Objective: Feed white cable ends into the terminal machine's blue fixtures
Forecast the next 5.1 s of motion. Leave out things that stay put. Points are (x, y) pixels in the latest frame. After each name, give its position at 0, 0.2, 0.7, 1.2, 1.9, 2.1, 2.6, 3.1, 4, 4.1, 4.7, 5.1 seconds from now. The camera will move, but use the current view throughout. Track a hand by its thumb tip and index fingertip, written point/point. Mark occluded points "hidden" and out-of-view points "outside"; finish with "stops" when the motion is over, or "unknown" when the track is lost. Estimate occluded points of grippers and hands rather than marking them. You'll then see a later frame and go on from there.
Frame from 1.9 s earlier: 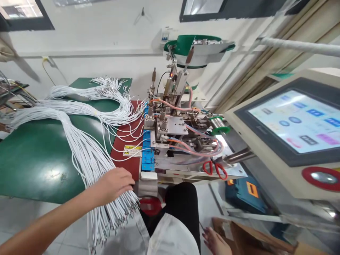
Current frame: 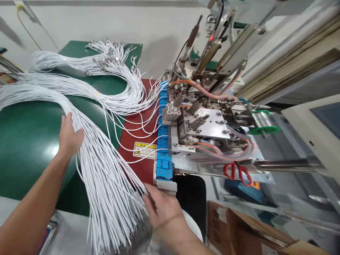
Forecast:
white cable: hidden hidden (131, 182) (136, 183) (137, 175) (136, 174) (135, 162) stops
right hand: (147, 195)/(142, 188) (155, 204)/(154, 202) (185, 206)/(181, 210) (190, 205)/(184, 208) (182, 172)/(177, 177) (183, 172)/(178, 178) (184, 171)/(178, 170) (184, 169)/(178, 168) (179, 172)/(173, 173) (177, 175)/(172, 177) (178, 175)/(174, 178) (177, 167)/(175, 173)

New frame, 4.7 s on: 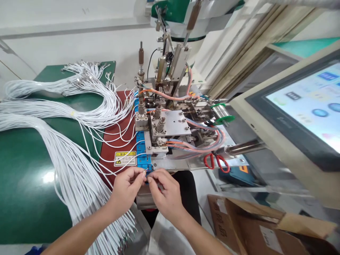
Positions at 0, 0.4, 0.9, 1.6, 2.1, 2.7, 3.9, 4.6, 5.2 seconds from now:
white cable: (108, 175) (108, 175) (109, 175) (109, 174) (108, 171) (107, 171) (107, 166) stops
left hand: (144, 173)/(146, 175) (146, 175)/(150, 168) (146, 176)/(151, 168) (145, 175)/(146, 164) (139, 169)/(143, 171) (139, 168)/(142, 171) unknown
right hand: (151, 177)/(148, 181) (150, 170)/(149, 176) (152, 172)/(151, 177) (156, 171)/(154, 175) (156, 167)/(155, 172) (157, 166)/(155, 171) (174, 161)/(170, 173) (156, 175)/(152, 177) (154, 174)/(151, 174)

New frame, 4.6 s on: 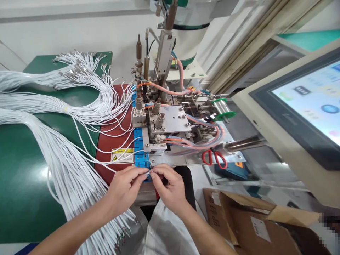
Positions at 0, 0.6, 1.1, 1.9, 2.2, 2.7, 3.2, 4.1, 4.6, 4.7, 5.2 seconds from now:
left hand: (145, 176)/(149, 172) (144, 172)/(146, 173) (143, 169)/(146, 172) (140, 168)/(143, 174) (140, 168)/(143, 173) (142, 173)/(143, 183) (140, 170)/(143, 174) (140, 172)/(147, 161) (141, 171)/(145, 162) (141, 171)/(146, 162) (140, 169)/(143, 165)
right hand: (153, 173)/(150, 175) (151, 172)/(148, 173) (150, 169)/(146, 170) (148, 167)/(144, 169) (145, 167)/(142, 168) (148, 171)/(146, 175) (147, 167)/(145, 170) (146, 165)/(147, 173) (151, 167)/(150, 172) (151, 167)/(149, 171) (152, 165)/(152, 169)

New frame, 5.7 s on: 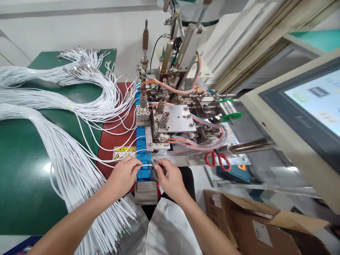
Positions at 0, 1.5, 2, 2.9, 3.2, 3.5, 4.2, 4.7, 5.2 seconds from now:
white cable: hidden (108, 184) (107, 175) (106, 171) stops
left hand: (139, 165)/(143, 167) (136, 208)/(133, 218) (144, 180)/(145, 182) (146, 171)/(148, 173) (145, 171)/(147, 172) (144, 170)/(146, 172) (145, 172)/(147, 175) (144, 170)/(146, 170) (146, 172)/(149, 164)
right hand: (157, 165)/(155, 169) (178, 162)/(172, 174) (158, 180)/(154, 178) (158, 169)/(152, 169) (152, 171)/(148, 172) (150, 170)/(146, 171) (152, 170)/(149, 175) (150, 167)/(149, 172) (154, 169)/(152, 174)

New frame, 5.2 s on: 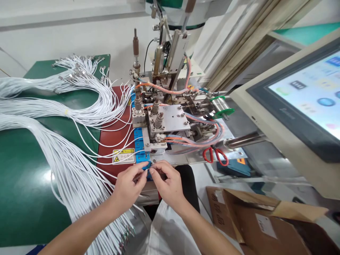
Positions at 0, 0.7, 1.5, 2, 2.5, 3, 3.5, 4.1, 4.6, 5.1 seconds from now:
white cable: (107, 173) (106, 172) (106, 170) (106, 171) (107, 170) (105, 165) stops
white cable: hidden hidden hidden hidden hidden (110, 183) (109, 168) (110, 171) (107, 170) (108, 174)
left hand: (145, 173)/(148, 164) (138, 166)/(142, 168) (138, 167)/(143, 168) (137, 166)/(142, 168) (135, 169)/(141, 171) (136, 183)/(138, 180) (143, 174)/(146, 174) (151, 173)/(155, 176) (147, 174)/(150, 181) (147, 169)/(150, 171)
right hand: (153, 169)/(151, 174) (156, 165)/(154, 169) (153, 161)/(154, 165) (155, 161)/(155, 170) (154, 160)/(158, 171) (172, 158)/(167, 168) (162, 174)/(157, 172) (157, 172)/(153, 172) (157, 172)/(151, 174) (153, 168)/(151, 170)

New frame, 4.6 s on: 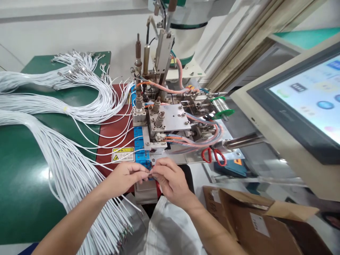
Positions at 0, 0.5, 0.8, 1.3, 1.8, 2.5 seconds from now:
left hand: (147, 173)/(149, 180) (147, 168)/(150, 170) (146, 168)/(149, 170) (146, 167)/(147, 169) (146, 167)/(149, 169) (147, 170)/(151, 172)
right hand: (157, 171)/(151, 173) (153, 167)/(150, 169) (153, 167)/(150, 169) (152, 166)/(150, 169) (153, 166)/(151, 169) (154, 168)/(153, 173)

